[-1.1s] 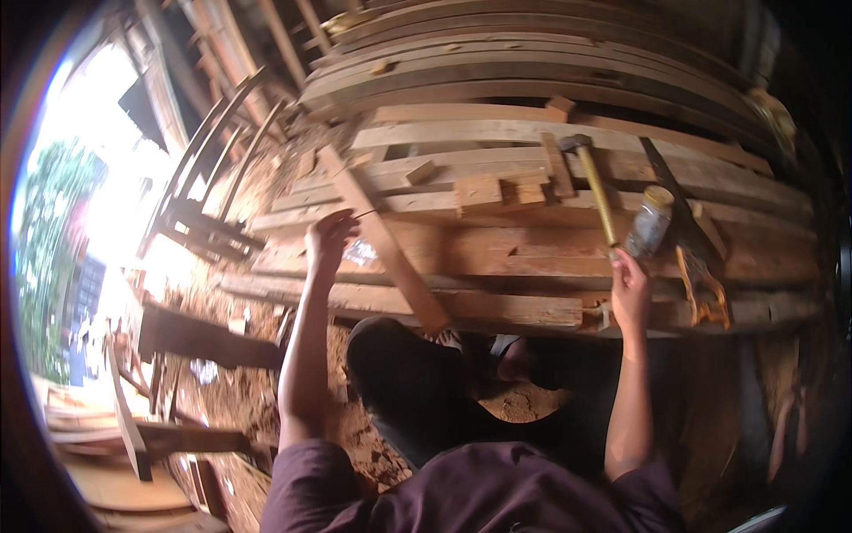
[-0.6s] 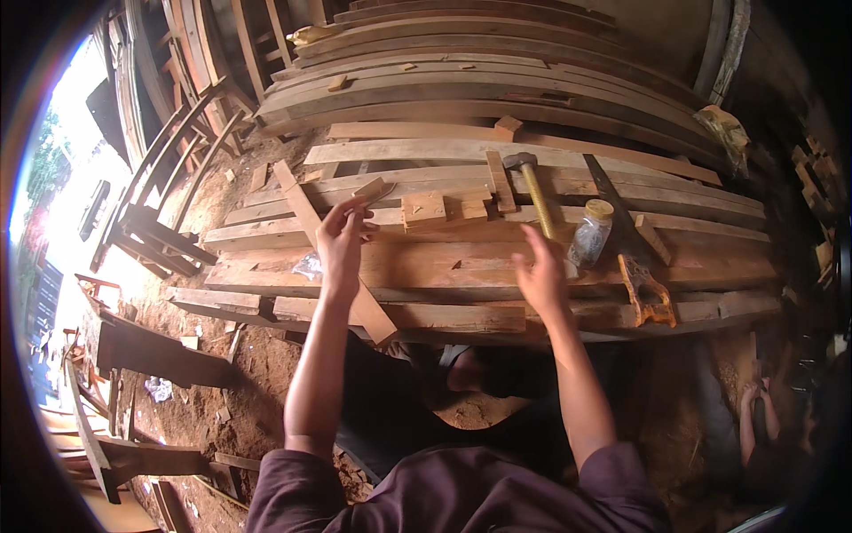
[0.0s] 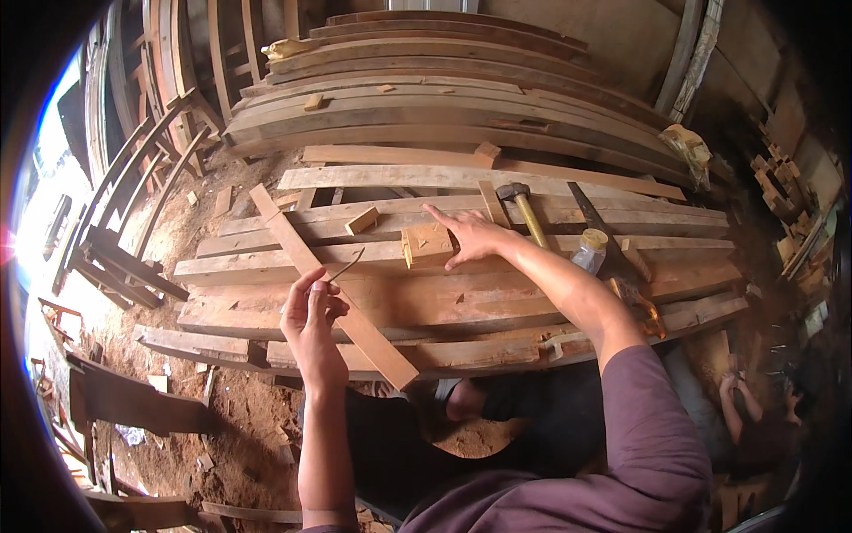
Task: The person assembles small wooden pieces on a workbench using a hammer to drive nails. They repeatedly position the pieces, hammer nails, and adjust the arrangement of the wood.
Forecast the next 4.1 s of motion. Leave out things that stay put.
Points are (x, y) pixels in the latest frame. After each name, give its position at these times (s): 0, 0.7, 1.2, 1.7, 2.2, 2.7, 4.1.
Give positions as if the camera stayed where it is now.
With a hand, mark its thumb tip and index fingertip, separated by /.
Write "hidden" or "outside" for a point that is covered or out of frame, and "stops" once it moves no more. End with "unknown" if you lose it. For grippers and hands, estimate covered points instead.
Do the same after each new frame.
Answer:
bent nail: (346, 268) (337, 271) (353, 270) (354, 278) (354, 278) (364, 278) (354, 291)
wide wooden block assembly: (430, 244) (412, 259) (407, 99) stops
short flat wooden strip: (494, 204) (494, 204) (494, 204) (494, 204) (491, 202) (429, 73) hidden
right hand: (448, 268)/(424, 204) (431, 285)/(410, 215) (415, 109)/(421, 46) (420, 264)/(409, 217) (496, 224)/(501, 202) (425, 97)/(456, 60) (520, 246)/(529, 207)

